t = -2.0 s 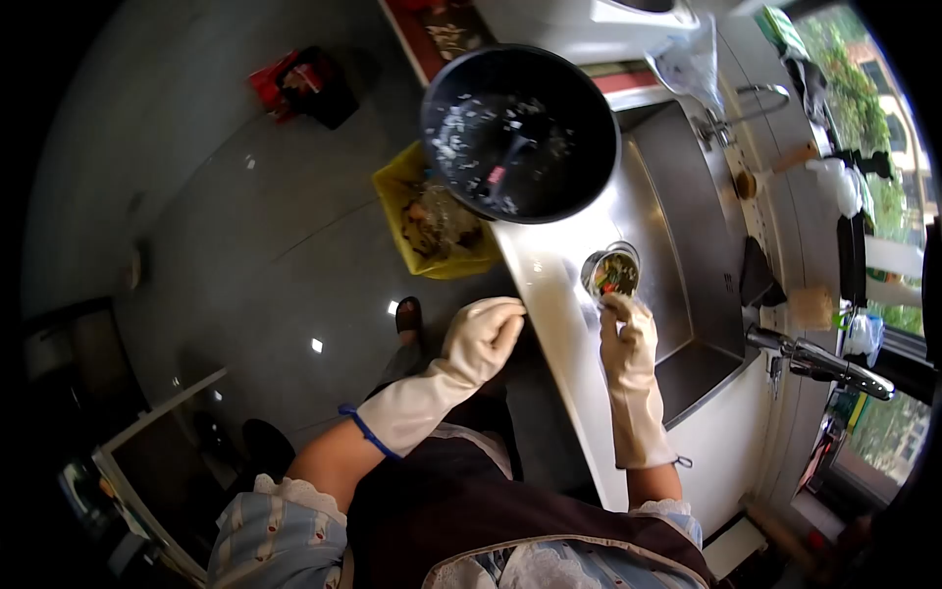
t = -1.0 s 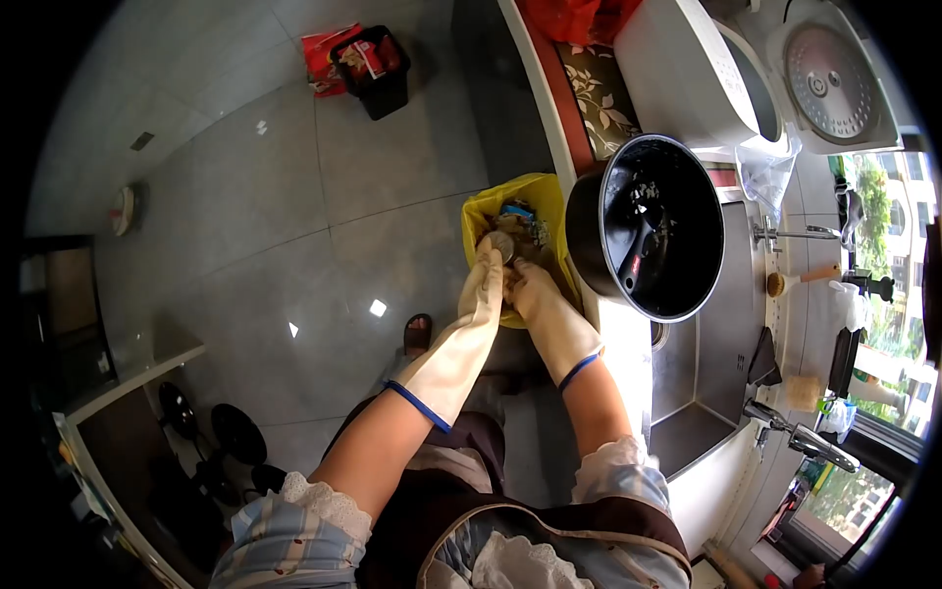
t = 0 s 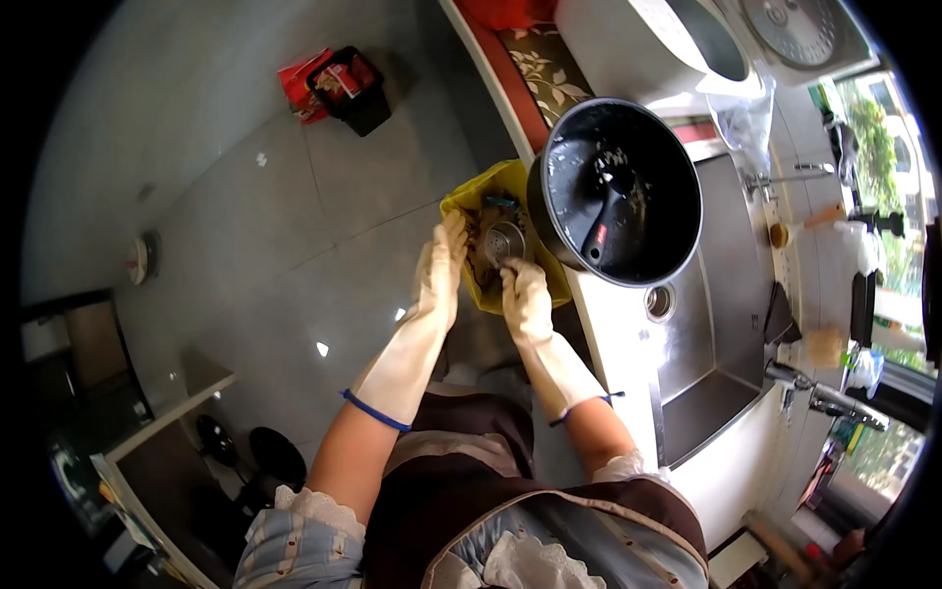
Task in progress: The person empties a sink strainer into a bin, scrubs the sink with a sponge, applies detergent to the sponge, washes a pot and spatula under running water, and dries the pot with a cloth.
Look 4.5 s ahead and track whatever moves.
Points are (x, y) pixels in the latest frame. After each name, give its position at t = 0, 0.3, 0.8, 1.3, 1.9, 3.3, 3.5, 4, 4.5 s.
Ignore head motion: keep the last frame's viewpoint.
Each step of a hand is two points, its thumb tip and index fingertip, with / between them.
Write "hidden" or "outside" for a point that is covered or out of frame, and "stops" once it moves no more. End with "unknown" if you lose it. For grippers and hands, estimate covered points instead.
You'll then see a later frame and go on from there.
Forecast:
round metal sink strainer: (502, 243) (606, 336) (670, 304) (666, 301) stops
black rice cooker pot: (617, 193) (617, 193) (600, 184) (700, 323) (655, 351) (651, 338) stops
green sponge with striped back: hidden hidden hidden (878, 243) (878, 243) (788, 446) (782, 467) (745, 486) (750, 474)
white detergent bottle with orange label: hidden hidden hidden (889, 284) (889, 284) (889, 284) (889, 284) (895, 273) (911, 282)
left hand: (440, 221)/(454, 214) (519, 213)/(506, 209) (586, 246)/(573, 239) (698, 349)/(690, 332) (652, 346)/(645, 334) (833, 447)/(831, 438) (855, 449)/(854, 442) (902, 318)/(910, 290) unknown
right hand: (512, 267)/(511, 260) (607, 354)/(610, 339) (662, 321)/(664, 313) (795, 407)/(791, 411) (713, 439)/(708, 443) (816, 494)/(811, 439) (804, 494)/(806, 450) (751, 483)/(751, 457) (757, 473)/(750, 449)

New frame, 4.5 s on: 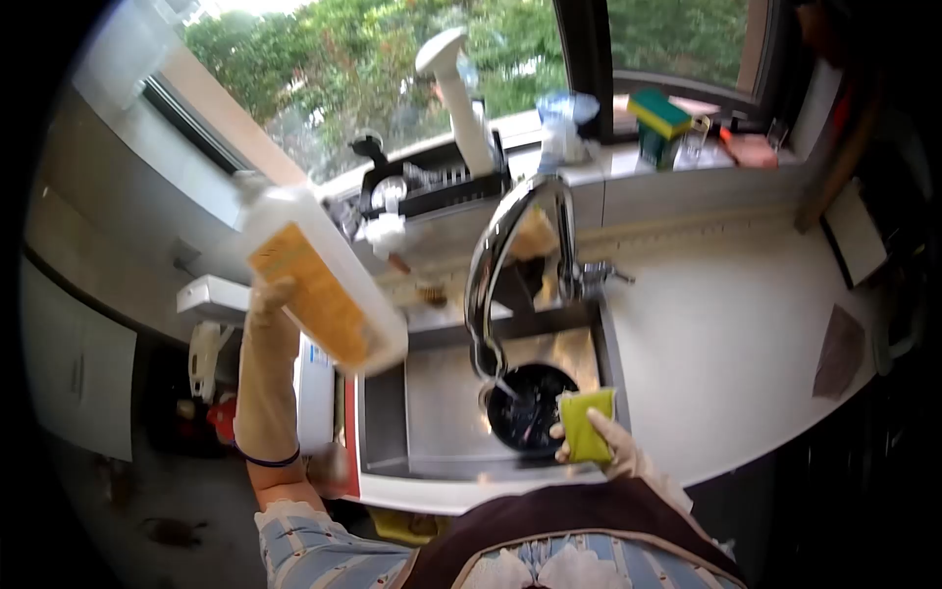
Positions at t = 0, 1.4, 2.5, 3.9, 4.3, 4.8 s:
black rice cooker pot: (530, 408) (530, 408) (530, 408) (530, 408) (538, 410) (505, 415)
green sponge with striped back: (587, 424) (555, 454) (579, 434) (570, 429) (556, 440) (524, 416)
white detergent bottle with orange label: (321, 277) (464, 524) (356, 265) hidden hidden hidden
left hand: (327, 280)/(328, 254) (501, 507)/(508, 503) (368, 265)/(332, 236) (479, 413)/(467, 404) (498, 423)/(488, 421) (458, 427)/(461, 425)
right hand: (594, 411)/(566, 412) (562, 434)/(533, 449) (591, 413)/(566, 426) (597, 409)/(572, 418) (592, 421)/(568, 431) (558, 402)/(538, 407)

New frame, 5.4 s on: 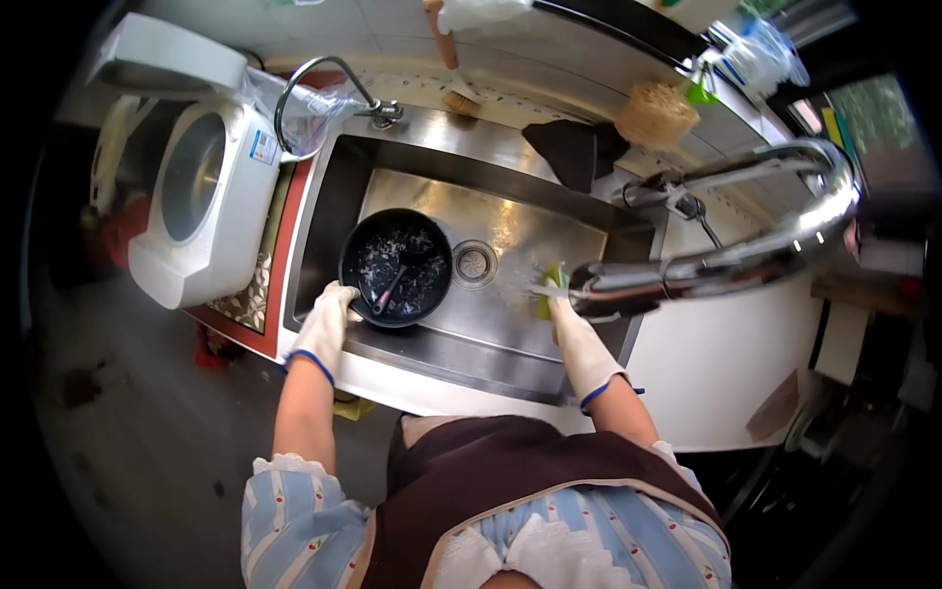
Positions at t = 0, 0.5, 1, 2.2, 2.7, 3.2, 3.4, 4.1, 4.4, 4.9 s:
black rice cooker pot: (396, 268) (373, 262) (317, 292) (324, 360) (330, 367) (334, 370) (337, 372) stops
green sponge with striped back: (551, 292) (460, 252) (446, 206) (400, 277) (400, 277) (381, 187) (377, 176) (330, 185) (313, 281) (361, 170)
left hand: (355, 291)/(356, 286) (330, 305)/(334, 292) (276, 338)/(282, 330) (288, 398)/(278, 381) (291, 394)/(277, 389) (292, 392)/(279, 391) (291, 395)/(280, 391) stops
right hand: (547, 269)/(543, 269) (464, 262)/(474, 241) (452, 227)/(455, 206) (491, 288)/(491, 285) (635, 281)/(639, 276) (401, 205)/(381, 181) (378, 174)/(381, 165) (337, 218)/(330, 202) (331, 312)/(317, 308) (353, 188)/(370, 161)

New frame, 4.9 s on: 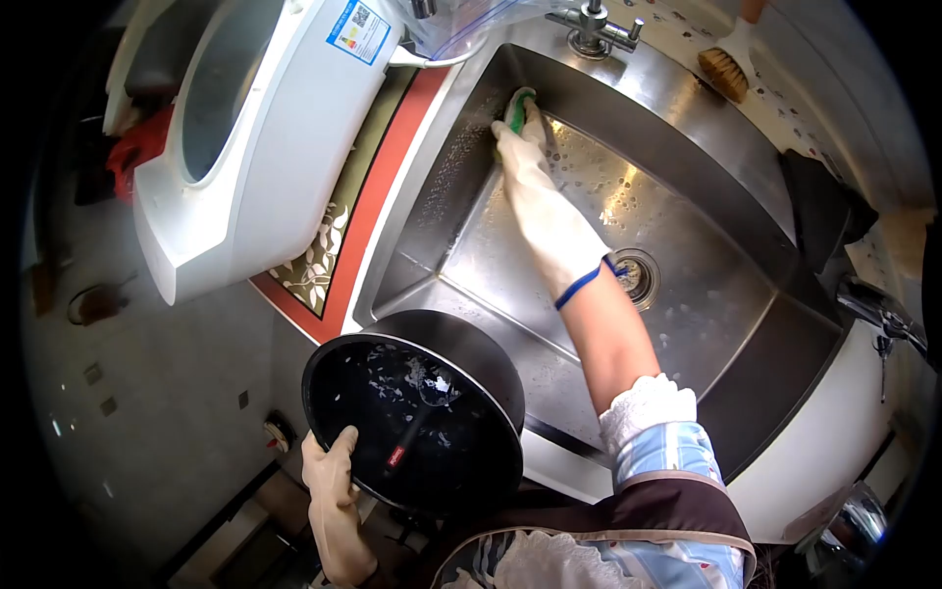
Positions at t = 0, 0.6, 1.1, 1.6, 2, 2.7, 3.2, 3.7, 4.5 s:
black rice cooker pot: (414, 417) (416, 416) (412, 415) (409, 411) (408, 409) (413, 406) (416, 409) (414, 414) (454, 405)
green sponge with striped back: (520, 112) (761, 258) (666, 148) (705, 214) (806, 295) (703, 432) (687, 441) (603, 400) (628, 492)
left hand: (351, 430)/(343, 417) (350, 430)/(342, 416) (351, 427)/(339, 408) (350, 430)/(337, 410) (347, 426)/(335, 407) (348, 424)/(338, 405) (354, 432)/(347, 414) (359, 440)/(354, 420) (374, 450)/(376, 424)
right hand: (498, 133)/(529, 99) (765, 257)/(760, 245) (668, 162)/(651, 160) (709, 217)/(705, 209) (815, 296)/(807, 281) (693, 442)/(693, 425) (697, 444)/(697, 437) (583, 394)/(579, 365) (616, 467)/(628, 448)

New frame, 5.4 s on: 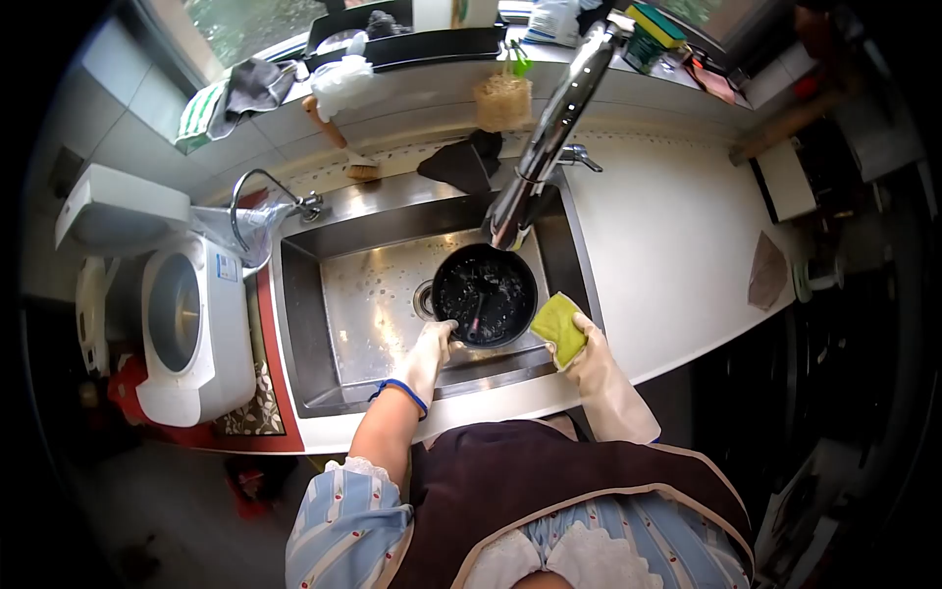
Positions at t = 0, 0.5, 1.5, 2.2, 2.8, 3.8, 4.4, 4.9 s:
black rice cooker pot: (484, 296) (479, 302) (362, 320) (391, 278) stops
green sponge with striped back: (558, 328) (524, 301) (469, 267) (484, 258) (496, 252) hidden (491, 235) (511, 225)
left hand: (450, 319)/(452, 322) (443, 321)/(425, 316) (334, 335)/(318, 327) (498, 245)/(490, 243) (486, 229)/(477, 238) (485, 201)/(501, 204) (491, 221)/(478, 211) (495, 227)/(476, 212)
right hand: (577, 317)/(561, 308) (537, 282)/(524, 278) (490, 275)/(471, 263) (491, 267)/(503, 239) (508, 252)/(511, 227) (500, 211)/(505, 219) (514, 219)/(510, 222) (533, 209)/(518, 203)

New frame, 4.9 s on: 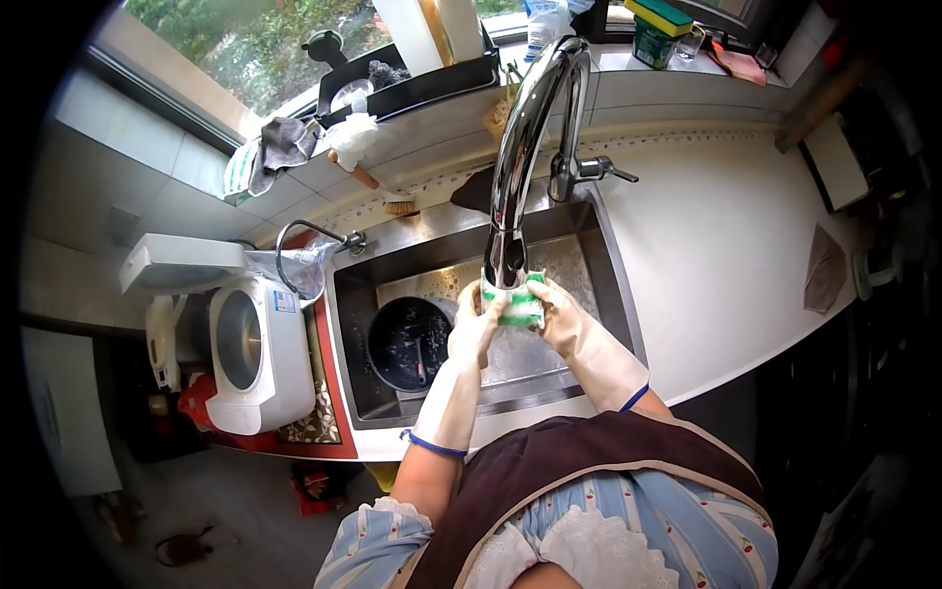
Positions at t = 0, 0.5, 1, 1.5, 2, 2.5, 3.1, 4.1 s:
green sponge with striped back: (515, 300) (501, 299) (509, 301) (518, 304) (522, 302) (493, 292) (498, 309) (519, 308)
left hand: (499, 301)/(481, 282) (521, 284)/(496, 269) (512, 281)/(520, 293) (492, 286)/(489, 287) (490, 284)/(491, 280) (513, 282)/(471, 262) (511, 288)/(515, 286) (488, 298)/(474, 282)
right hand: (534, 285)/(521, 275) (469, 306)/(504, 281) (513, 290)/(515, 297) (545, 278)/(540, 274) (550, 283)/(549, 270) (484, 313)/(522, 261) (512, 283)/(507, 293) (548, 276)/(524, 277)

